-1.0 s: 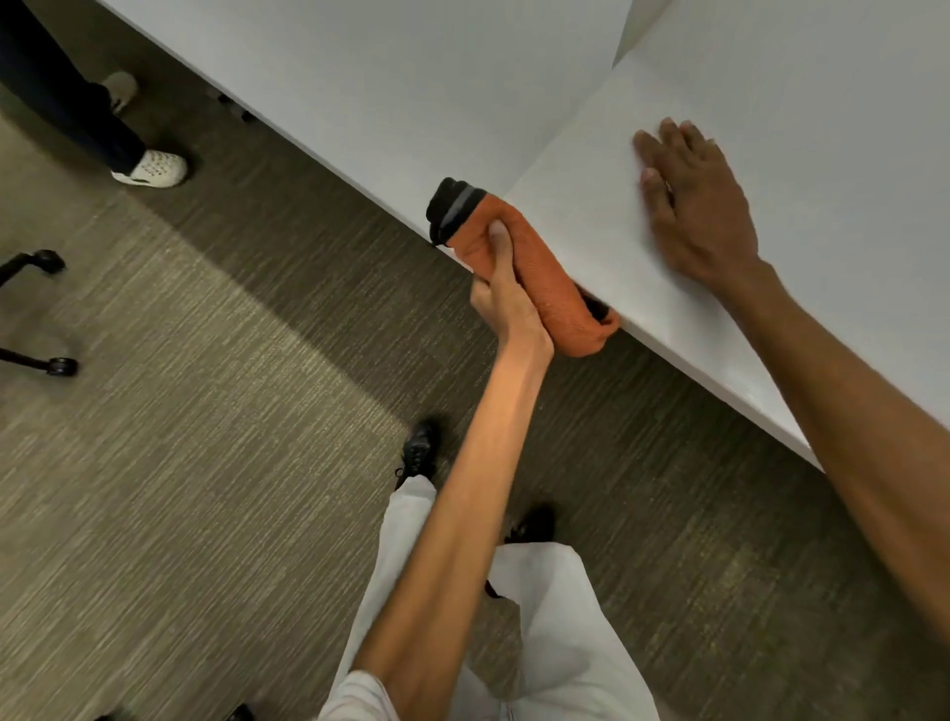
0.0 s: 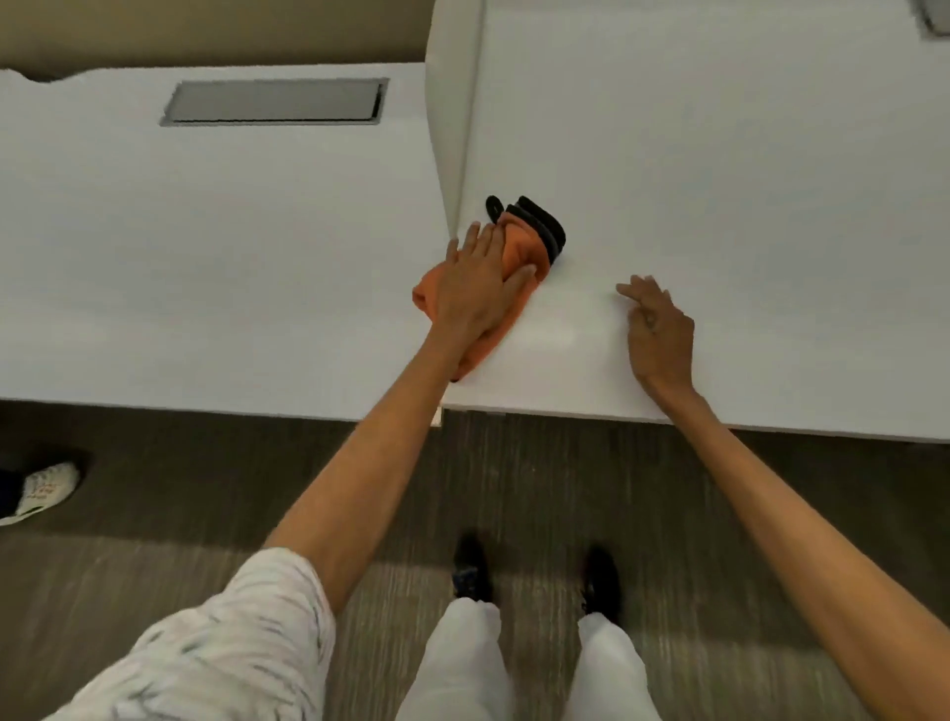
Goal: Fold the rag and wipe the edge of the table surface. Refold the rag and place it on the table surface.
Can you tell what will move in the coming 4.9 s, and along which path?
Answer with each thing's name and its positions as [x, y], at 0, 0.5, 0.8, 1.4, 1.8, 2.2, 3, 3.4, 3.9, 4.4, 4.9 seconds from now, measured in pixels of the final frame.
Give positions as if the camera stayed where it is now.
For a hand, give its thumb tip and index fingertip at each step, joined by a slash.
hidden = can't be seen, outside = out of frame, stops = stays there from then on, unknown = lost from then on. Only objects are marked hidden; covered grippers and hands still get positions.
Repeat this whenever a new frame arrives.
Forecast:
orange rag with black trim: [491, 285] [484, 358] [506, 298] [588, 336] [577, 349] [593, 343] [595, 296] [580, 280] [561, 254] [569, 260] [628, 106]
left hand: [528, 263]/[495, 224] [532, 341]/[474, 308] [555, 266]/[493, 242] [641, 330]/[635, 289] [559, 317]/[537, 292] [593, 305]/[560, 289] [557, 250]/[536, 216] [546, 252]/[520, 211] [528, 241]/[490, 207] [551, 220]/[514, 218] [601, 50]/[547, 19]
right hand: [643, 312]/[623, 289] [630, 314]/[648, 279] [627, 315]/[645, 279] [694, 312]/[715, 274] [618, 328]/[623, 275] [623, 326]/[630, 304] [634, 258]/[642, 219] [567, 261]/[595, 224] [581, 240]/[600, 202] [601, 229]/[627, 234] [702, 63]/[717, 46]

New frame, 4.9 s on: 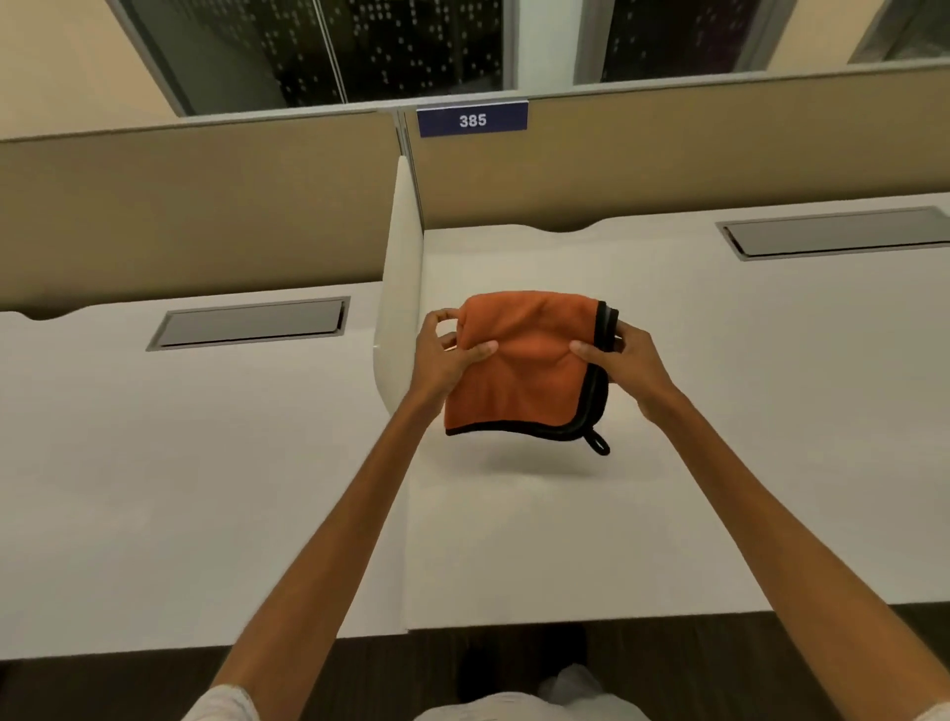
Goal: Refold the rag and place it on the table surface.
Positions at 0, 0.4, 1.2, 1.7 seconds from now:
orange rag with black trim: [527, 366] [585, 201] [509, 196] [495, 246]
left hand: [499, 339]/[460, 312] [526, 195]/[489, 146] [456, 188]/[485, 160] [458, 237]/[475, 221]
right hand: [571, 341]/[581, 321] [643, 160]/[680, 132] [541, 163]/[558, 158] [520, 225]/[534, 223]

